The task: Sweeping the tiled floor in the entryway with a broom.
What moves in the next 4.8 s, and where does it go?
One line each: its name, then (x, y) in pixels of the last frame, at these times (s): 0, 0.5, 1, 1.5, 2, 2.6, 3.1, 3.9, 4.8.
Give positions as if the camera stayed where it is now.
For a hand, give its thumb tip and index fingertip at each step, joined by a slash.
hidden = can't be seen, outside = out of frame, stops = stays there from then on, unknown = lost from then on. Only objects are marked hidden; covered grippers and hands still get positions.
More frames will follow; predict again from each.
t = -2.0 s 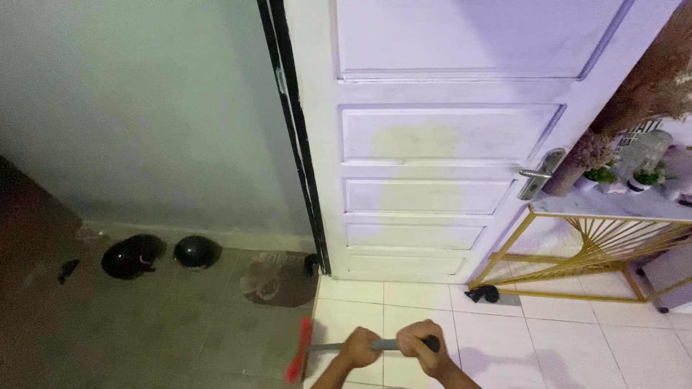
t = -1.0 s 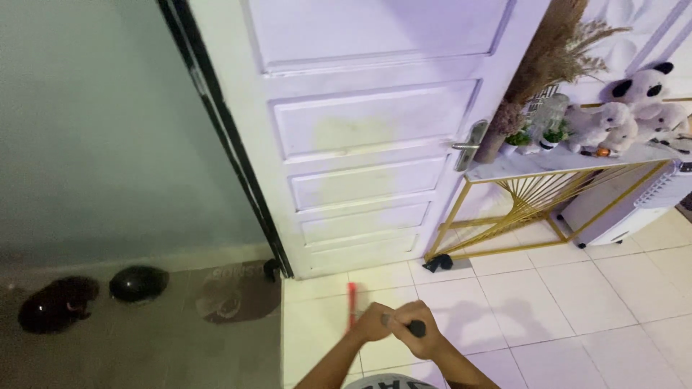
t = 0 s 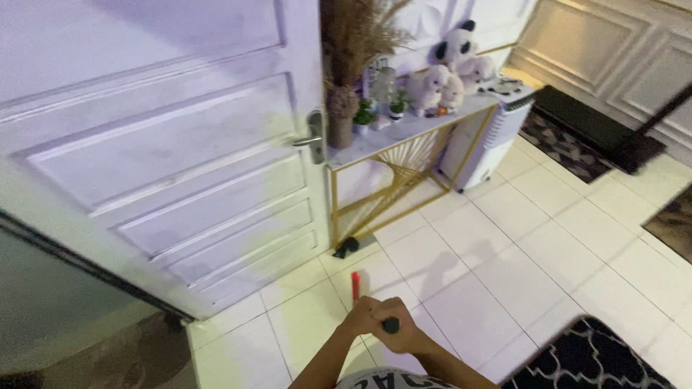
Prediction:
broom with red bristles and gray handle: (357, 296) (344, 287) (335, 247) (404, 219) (421, 208) (461, 182) (481, 151) (495, 162) (548, 157)
left hand: (388, 320)/(386, 316) (391, 297)/(388, 299) (377, 261)/(373, 264) (435, 239)/(432, 241) (452, 222)/(448, 225) (487, 200)/(479, 201) (511, 176)/(501, 178) (517, 178)/(511, 180) (559, 173)/(553, 177)
right hand: (370, 321)/(377, 319) (409, 287)/(418, 298) (405, 239)/(412, 251) (452, 212)/(457, 218) (501, 192)/(509, 201) (521, 153)/(525, 163) (554, 128)/(562, 138) (575, 131)/(580, 137) (614, 128)/(619, 137)

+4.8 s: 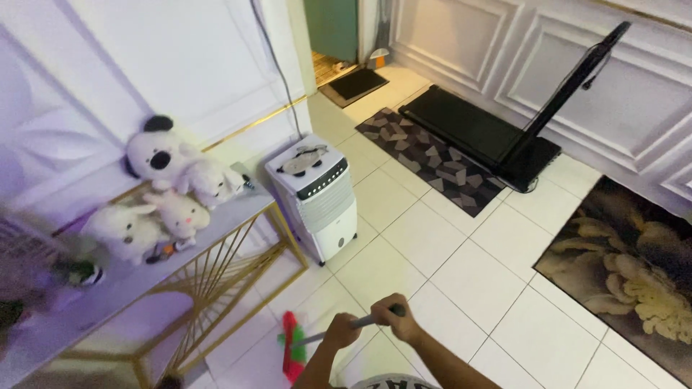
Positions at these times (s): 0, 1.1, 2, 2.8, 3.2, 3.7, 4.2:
broom with red bristles and gray handle: (311, 339) outside outside outside outside outside outside
left hand: (363, 326)/(355, 331) outside outside outside outside outside outside
right hand: (377, 309)/(387, 323) outside outside outside outside outside outside

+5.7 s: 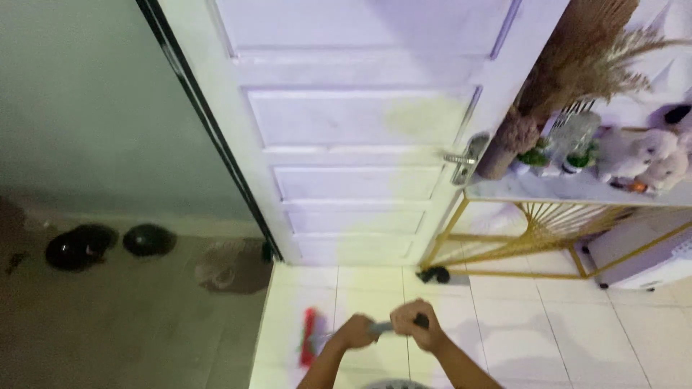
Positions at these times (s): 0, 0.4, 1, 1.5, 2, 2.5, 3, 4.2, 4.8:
broom with red bristles and gray handle: (323, 336) (311, 355) (333, 301) (391, 242) (339, 291) (274, 294) (350, 306) outside outside
left hand: (379, 336)/(374, 338) (371, 355)/(364, 359) (375, 295)/(375, 297) (430, 243)/(427, 244) (385, 266)/(375, 275) (330, 290)/(326, 293) (363, 306)/(363, 304) outside outside
right hand: (397, 325)/(409, 328) (399, 338)/(414, 345) (397, 266)/(408, 276) (452, 223)/(459, 229) (393, 239)/(404, 253) (342, 270)/(352, 289) (339, 294)/(350, 305) outside outside

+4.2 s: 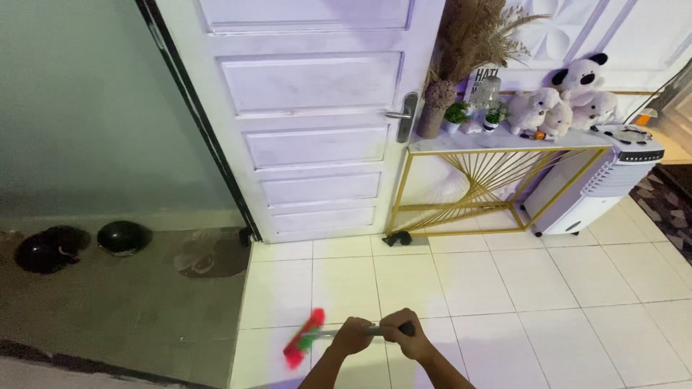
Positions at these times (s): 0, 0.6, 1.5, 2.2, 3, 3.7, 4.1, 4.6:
broom with red bristles and gray handle: (322, 335) (366, 364) (380, 367) (435, 383) (443, 308) (499, 287) (454, 276) (468, 278)
left hand: (373, 331)/(373, 331) (393, 358)/(398, 352) (433, 353)/(423, 366) (471, 367)/(465, 375) (482, 305)/(477, 306) (502, 282)/(500, 279) (490, 275)/(476, 281) (497, 267)/(492, 270)
right hand: (384, 330)/(395, 338) (382, 368)/(389, 361) (458, 375)/(464, 386) (519, 370)/(530, 386) (528, 284)/(534, 296) (489, 266)/(497, 268) (508, 246)/(515, 255) (534, 243)/(534, 248)

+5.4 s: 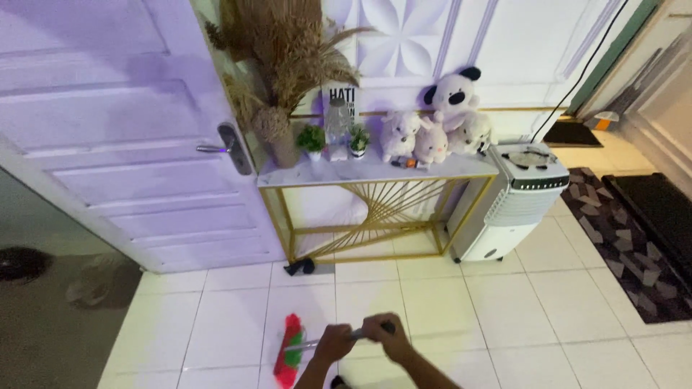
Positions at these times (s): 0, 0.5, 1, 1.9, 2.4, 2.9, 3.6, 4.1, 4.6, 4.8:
broom with red bristles and gray handle: (307, 345) (383, 286) (348, 286) (474, 281) (404, 301) (472, 308) outside outside outside outside
left hand: (357, 335)/(348, 338) (409, 301)/(411, 301) (389, 285)/(384, 286) (483, 268)/(484, 260) (445, 298)/(435, 302) (496, 312)/(486, 315) outside outside outside outside
right hand: (366, 327)/(372, 335) (396, 283)/(404, 279) (410, 254)/(419, 266) (479, 254)/(483, 249) (502, 271)/(503, 278) (533, 296)/(539, 303) outside outside outside outside

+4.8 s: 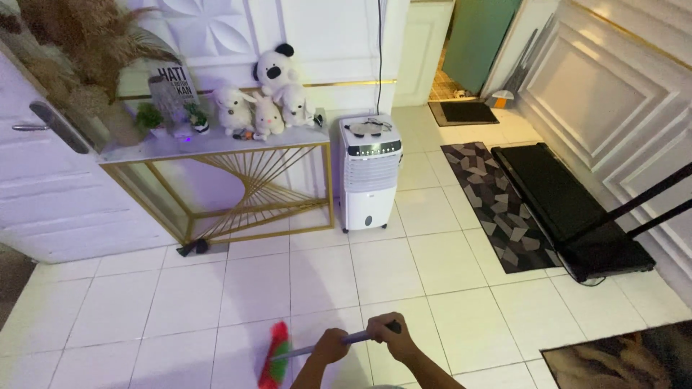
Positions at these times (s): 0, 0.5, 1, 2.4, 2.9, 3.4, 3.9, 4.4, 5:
broom with red bristles and gray handle: (299, 351) (383, 313) (301, 330) (303, 249) (344, 211) (337, 221) (284, 202) (269, 211) (292, 200)
left hand: (349, 342)/(345, 345) (409, 326)/(408, 325) (350, 313)/(341, 319) (353, 253)/(345, 255) (383, 224)/(378, 226) (375, 225)/(368, 226) (326, 214)/(322, 215) (315, 218)/(310, 219) (325, 234)/(323, 235)
right hand: (373, 325)/(383, 338) (401, 318)/(414, 329) (344, 288)/(350, 297) (373, 225)/(382, 232) (395, 188)/(399, 192) (380, 193)/(385, 201) (311, 173)/(315, 181) (304, 176)/(310, 184) (275, 193)/(283, 205)

